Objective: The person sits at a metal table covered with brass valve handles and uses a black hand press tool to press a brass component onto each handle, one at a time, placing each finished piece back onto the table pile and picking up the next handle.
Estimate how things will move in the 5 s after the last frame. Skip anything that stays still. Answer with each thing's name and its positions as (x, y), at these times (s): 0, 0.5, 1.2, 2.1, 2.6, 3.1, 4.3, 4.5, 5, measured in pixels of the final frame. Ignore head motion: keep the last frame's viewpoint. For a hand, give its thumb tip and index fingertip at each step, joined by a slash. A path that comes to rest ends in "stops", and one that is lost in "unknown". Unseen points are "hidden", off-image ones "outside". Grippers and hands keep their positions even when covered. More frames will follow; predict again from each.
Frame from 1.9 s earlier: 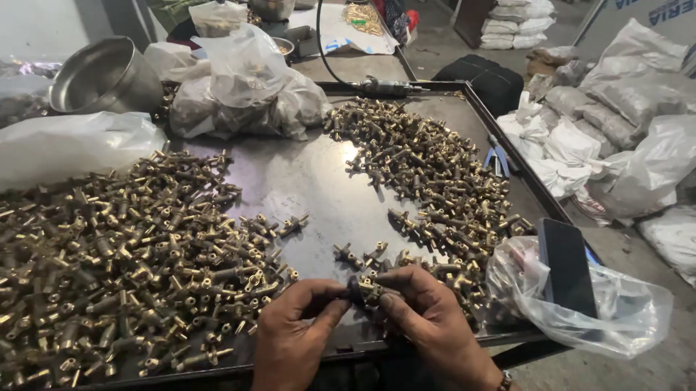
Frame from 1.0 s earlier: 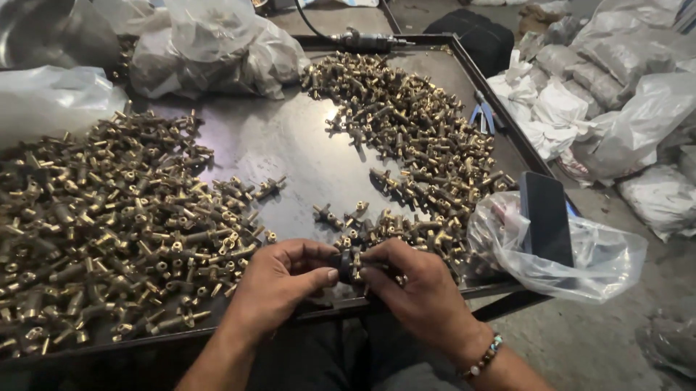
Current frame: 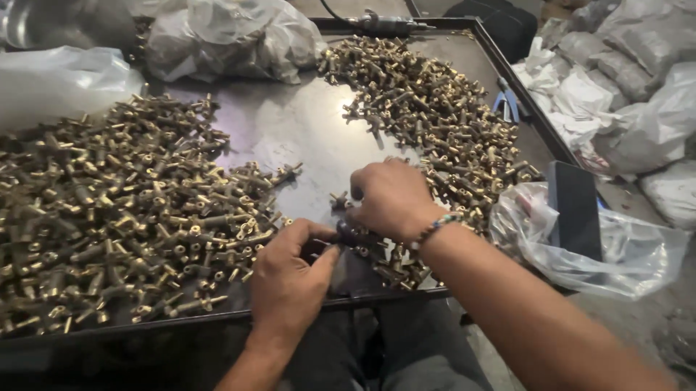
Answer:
black knob-shaped press tool: (346, 231) (357, 231) (360, 234) (374, 248) (382, 253) (377, 256) (351, 257) (352, 247) (384, 255)
brass valve: hidden (398, 209) (378, 235) (393, 247) (400, 251) (395, 257) hidden hidden hidden
brass valve: (340, 201) (340, 201) (340, 201) (340, 201) (340, 201) (340, 201) (392, 176) (407, 223) (401, 255)
left hand: (337, 250)/(331, 237) (343, 246)/(339, 232) (349, 247)/(347, 231) (361, 259)/(361, 239) (367, 261)/(367, 240) (360, 266)/(362, 247) (339, 271)/(336, 253) (338, 261)/(335, 244) (370, 267)/(370, 250)
right hand: (352, 214)/(364, 197) (410, 208)/(393, 210) (393, 233)/(390, 236) (408, 246)/(402, 246) (405, 261)/(398, 253) (402, 254)/(397, 266) (389, 179)/(395, 173) (417, 218)/(410, 215) (412, 249)/(402, 263)

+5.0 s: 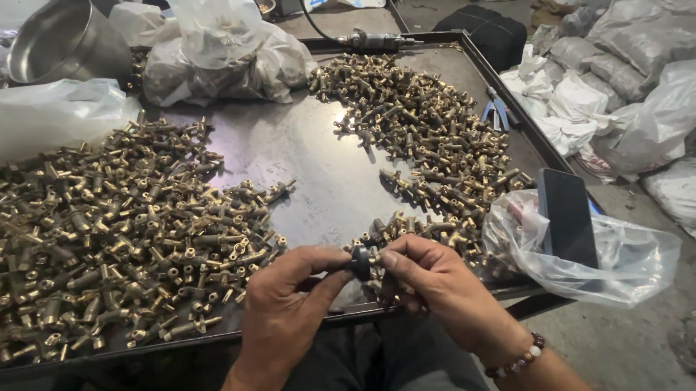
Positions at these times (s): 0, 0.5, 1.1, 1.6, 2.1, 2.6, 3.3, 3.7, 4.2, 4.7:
black knob-shaped press tool: (360, 263) (354, 266) (349, 281) (325, 270) (326, 274) (328, 274) (363, 263) (356, 269) (284, 245) (308, 260)
brass valve: (378, 263) (372, 264) (365, 276) (397, 224) hidden hidden hidden hidden hidden hidden
brass valve: hidden hidden hidden hidden hidden (377, 207) (387, 260) (377, 264) (355, 227) hidden
left hand: (347, 275)/(345, 259) (340, 278)/(342, 259) (331, 281)/(340, 275) (320, 290)/(314, 274) (315, 286)/(309, 273) (318, 287)/(313, 271) (347, 273)/(348, 257) (342, 282)/(349, 270) (287, 269)/(276, 252) (294, 276)/(284, 257)
right hand: (389, 256)/(381, 271) (384, 266)/(374, 265) (368, 279)/(365, 273) (390, 236)/(385, 260) (348, 249)/(348, 235) (372, 218)/(373, 211) (398, 265)/(394, 253) (384, 277)/(384, 260) (361, 230)/(352, 214) (351, 261)/(362, 249)

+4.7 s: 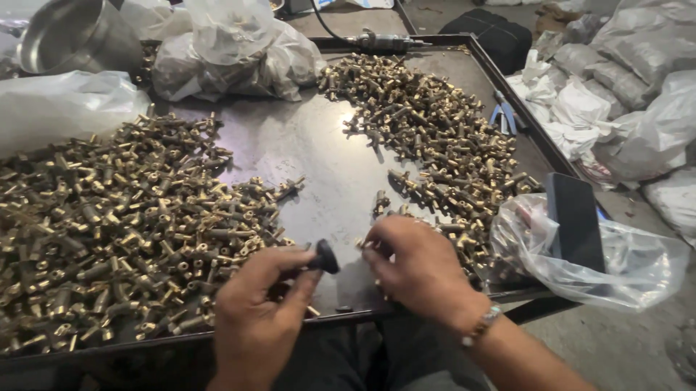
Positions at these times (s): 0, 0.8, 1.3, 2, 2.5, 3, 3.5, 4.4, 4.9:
black knob-shaped press tool: (325, 257) (381, 276) (381, 283) (346, 264) (352, 260) (381, 258) (379, 277) (299, 256) (350, 269)
brass valve: (372, 248) (400, 275) (403, 279) hidden hidden hidden hidden hidden hidden
brass valve: hidden hidden hidden hidden (397, 203) (404, 259) (399, 275) (316, 205) hidden
left hand: (311, 272)/(302, 254) (363, 283)/(364, 267) (363, 288)/(368, 279) (334, 279)/(329, 261) (340, 274)/(334, 262) (369, 267)/(368, 254) (364, 273)/(370, 270) (286, 273)/(283, 256) (337, 282)/(334, 266)
right hand: (366, 260)/(377, 248) (413, 281)/(407, 265) (411, 291)/(408, 275) (374, 201)/(358, 161) (392, 217)/(393, 202) (409, 274)/(407, 257) (406, 283)/(402, 272) (372, 207)/(363, 175) (389, 230)/(386, 219)

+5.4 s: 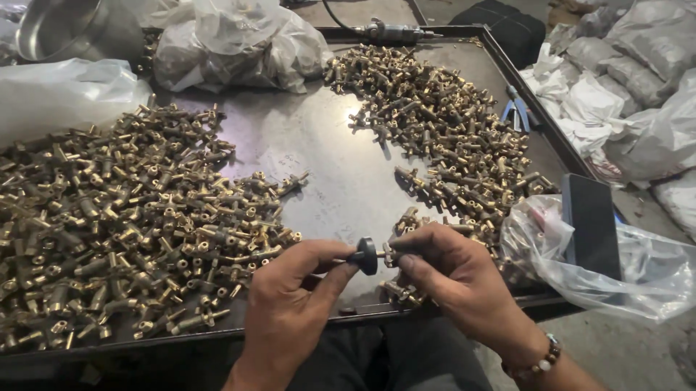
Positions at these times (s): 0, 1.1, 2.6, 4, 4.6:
black knob-shaped press tool: (367, 256) (387, 283) (380, 267) (369, 281) (356, 287)
brass valve: (394, 255) (407, 283) hidden hidden hidden
brass valve: hidden hidden (405, 267) (391, 277) hidden
left hand: (351, 266)/(350, 250) (369, 292)/(368, 274) (366, 275)/(365, 260) (355, 288)/(351, 273) (341, 297)/(340, 282)
right hand: (406, 265)/(397, 252) (415, 284)/(404, 278) (419, 279)/(409, 263) (411, 263)/(398, 264) (384, 294)/(396, 280)

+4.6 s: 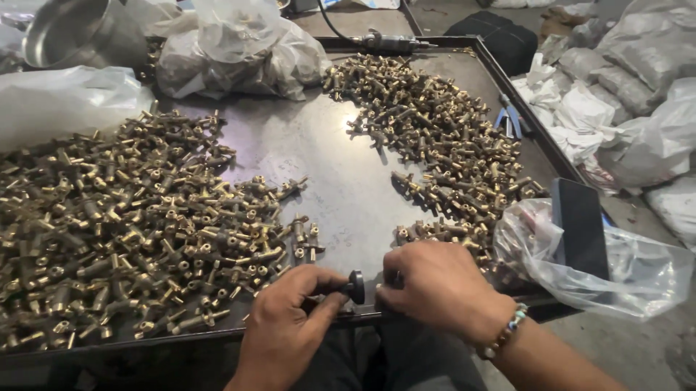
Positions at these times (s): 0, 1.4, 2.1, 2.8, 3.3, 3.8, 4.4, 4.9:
black knob-shaped press tool: (356, 287) (392, 280) (385, 290) (354, 282) (351, 279) (382, 272) (384, 297) (404, 295)
brass valve: (391, 279) (416, 269) (402, 286) hidden hidden hidden hidden hidden
brass valve: hidden hidden hidden (381, 277) (386, 254) (406, 272) (401, 295) (421, 289)
left hand: (341, 297)/(340, 282) (376, 295)/(374, 276) (367, 296)/(369, 282) (345, 296)/(340, 280) (340, 292)/(334, 280) (369, 285)/(366, 265) (367, 301)/(370, 293) (374, 321)/(389, 304)
right hand: (384, 294)/(395, 280) (438, 253)/(431, 265) (411, 290)/(401, 287) (387, 237)/(376, 204) (390, 272)/(393, 252) (421, 268)/(406, 279) (408, 305)/(403, 294) (428, 279)/(415, 302)

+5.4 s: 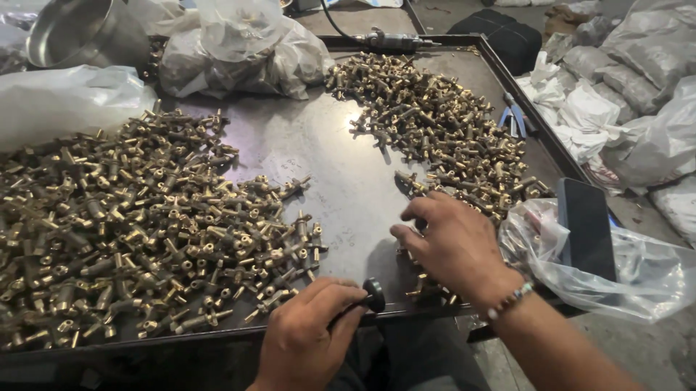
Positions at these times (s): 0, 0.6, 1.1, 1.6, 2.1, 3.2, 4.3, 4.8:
black knob-shaped press tool: (373, 295) (366, 286) (386, 278) (379, 277) (383, 286) (362, 277) (375, 287) (373, 283)
brass valve: hidden (391, 238) (407, 268) (407, 274) (405, 284) (417, 268) hidden hidden
left hand: (359, 310)/(357, 295) (356, 300)/(351, 285) (372, 289)/(368, 277) (365, 289)/(364, 274) (370, 297)/(367, 278) (352, 297)/(353, 282) (359, 302)/(358, 284) (358, 298)/(355, 281)
right hand: (387, 228)/(400, 217) (383, 240)/(399, 230) (418, 268)/(409, 260) (423, 270)/(411, 264) (414, 292)/(404, 279) (427, 266)/(415, 262) (373, 235)/(390, 227) (377, 251)/(378, 240)

